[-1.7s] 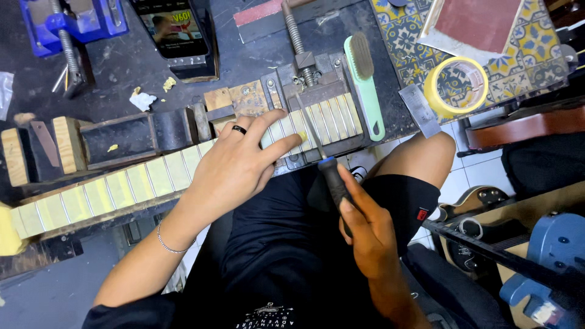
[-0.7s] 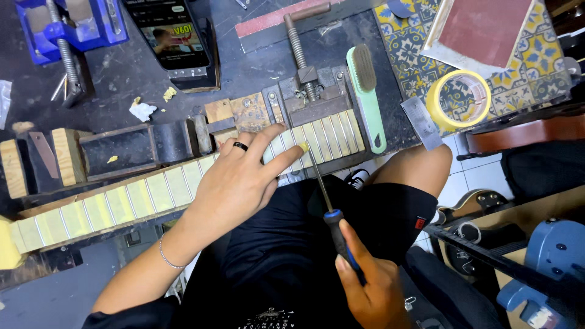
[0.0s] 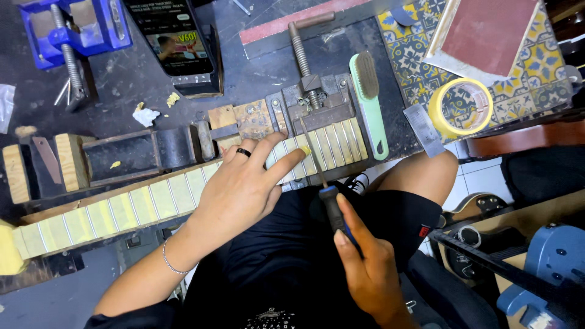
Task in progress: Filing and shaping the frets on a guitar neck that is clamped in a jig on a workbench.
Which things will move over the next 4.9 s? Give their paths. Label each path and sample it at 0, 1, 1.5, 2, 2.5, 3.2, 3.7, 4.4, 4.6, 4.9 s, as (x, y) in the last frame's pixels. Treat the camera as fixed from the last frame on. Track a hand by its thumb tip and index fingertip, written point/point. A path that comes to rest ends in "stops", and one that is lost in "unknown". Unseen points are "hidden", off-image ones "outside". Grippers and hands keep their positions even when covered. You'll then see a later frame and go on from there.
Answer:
fret file with black and blue handle: (328, 193) (326, 191) (326, 193) (329, 191) (327, 191) (329, 186) (332, 192) (337, 208) stops
right hand: (341, 237)/(339, 200) (336, 237)/(336, 199) (337, 238)/(336, 200) (343, 235)/(340, 197) (339, 235)/(336, 197) (354, 220)/(338, 187) (359, 228)/(342, 193) (362, 248)/(345, 208) (360, 247)/(345, 206) (362, 251)/(349, 202)

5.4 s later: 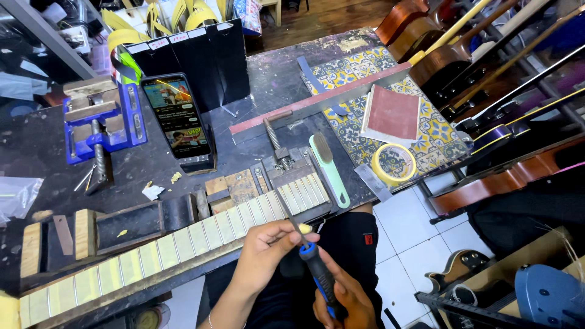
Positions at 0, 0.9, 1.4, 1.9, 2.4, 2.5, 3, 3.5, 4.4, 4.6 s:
fret file with black and blue handle: (308, 251) (309, 264) (368, 228) (362, 231) (361, 231) (361, 231) (361, 230) (366, 235) (307, 274) (308, 263)
left hand: (301, 234)/(300, 244) (288, 226)/(295, 223) (279, 200)/(273, 180) (277, 198)/(270, 178) (276, 200)/(270, 181) (276, 200)/(270, 181) (274, 199)/(268, 182) (270, 195)/(266, 179) (249, 193)/(262, 191) (294, 229)/(304, 217)
right hand: (339, 284)/(314, 246) (344, 295)/(315, 259) (368, 257)/(375, 232) (359, 257)/(370, 234) (359, 257)/(368, 233) (358, 257)/(368, 233) (356, 258)/(368, 234) (362, 264)/(374, 240) (339, 302)/(312, 270) (340, 295)/(314, 260)

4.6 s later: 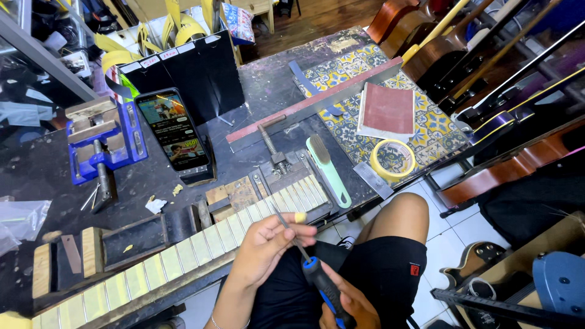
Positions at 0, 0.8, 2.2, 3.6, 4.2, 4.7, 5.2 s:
fret file with black and blue handle: (310, 265) (311, 273) (326, 269) (312, 259) (312, 246) (316, 266) (313, 242)
left hand: (293, 232)/(303, 220) (259, 217)/(287, 207) (262, 232)/(280, 219) (255, 235)/(280, 223) (265, 232)/(273, 221) (257, 235)/(281, 222) (255, 235)/(279, 220)
right hand: (344, 296)/(318, 262) (331, 309)/(316, 270) (346, 301)/(338, 268) (326, 293)/(323, 258) (328, 282)/(322, 247) (336, 296)/(325, 265) (335, 273)/(325, 242)

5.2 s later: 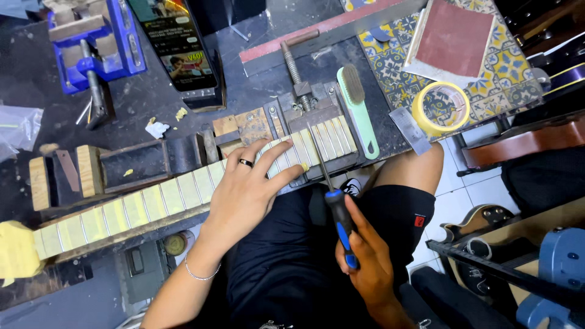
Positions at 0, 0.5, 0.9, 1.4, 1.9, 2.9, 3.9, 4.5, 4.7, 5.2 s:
fret file with black and blue handle: (334, 196) (332, 226) (332, 223) (338, 199) (339, 231) (337, 214) (331, 209) (334, 210) (326, 192) (331, 204)
left hand: (268, 179)/(298, 167) (267, 179)/(300, 171) (269, 177)/(301, 168) (270, 179)/(301, 170) (268, 178)/(299, 171) (274, 176)/(299, 165) (284, 175)/(299, 160) (286, 172)/(297, 156) (284, 174)/(297, 156) (310, 195)/(316, 169)
right hand: (355, 235)/(347, 198) (350, 264)/(343, 228) (351, 258)/(343, 223) (355, 237)/(351, 201) (348, 272)/(352, 237) (357, 256)/(348, 216) (341, 254)/(338, 212) (350, 255)/(345, 213) (338, 234)/(334, 198) (350, 254)/(346, 206)

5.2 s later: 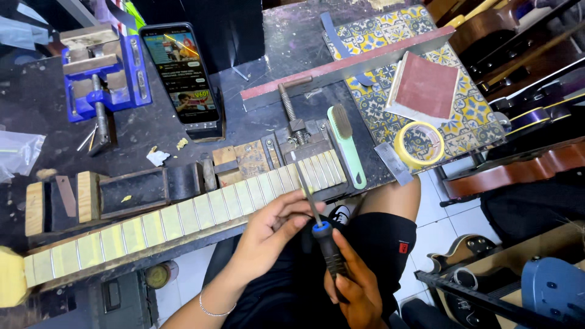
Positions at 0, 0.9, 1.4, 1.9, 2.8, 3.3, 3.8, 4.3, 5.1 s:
fret file with black and blue handle: (322, 229) (316, 256) (315, 251) (312, 251) (339, 239) (340, 238) (339, 238) (334, 245) (328, 244)
left hand: (303, 220)/(309, 197) (255, 176)/(273, 176) (277, 209)/(284, 169) (302, 222)/(303, 191) (265, 181)/(254, 194) (266, 180)/(278, 172) (280, 193)/(281, 174) (289, 203)/(291, 185) (275, 198)/(293, 189)
right hand: (340, 277)/(336, 232) (347, 301)/(331, 254) (334, 301)/(329, 252) (331, 300)/(324, 253) (356, 283)/(352, 239) (356, 280)/(353, 239) (356, 278)/(352, 238) (353, 285)/(346, 245) (345, 283)/(339, 247)

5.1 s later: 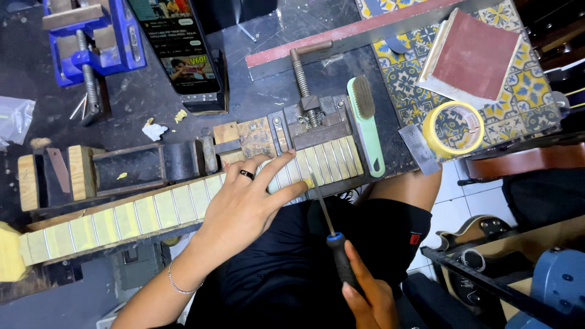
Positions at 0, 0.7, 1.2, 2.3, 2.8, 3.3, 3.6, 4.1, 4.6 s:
fret file with black and blue handle: (335, 240) (329, 227) (329, 219) (333, 221) (331, 223) (337, 246) (335, 245) (326, 220) (330, 253)
left hand: (278, 192)/(300, 184) (288, 194)/(299, 175) (288, 193)/(299, 173) (287, 194)/(297, 172) (286, 195)/(298, 172) (287, 197)/(297, 171) (289, 197)/(297, 173) (290, 199)/(292, 172) (284, 199)/(300, 192)
right hand: (350, 285)/(347, 244) (339, 273)/(340, 232) (339, 265)/(339, 223) (355, 260)/(340, 220) (353, 263)/(339, 222) (357, 285)/(344, 243) (353, 286)/(342, 244) (343, 262)/(336, 221) (334, 299)/(341, 265)

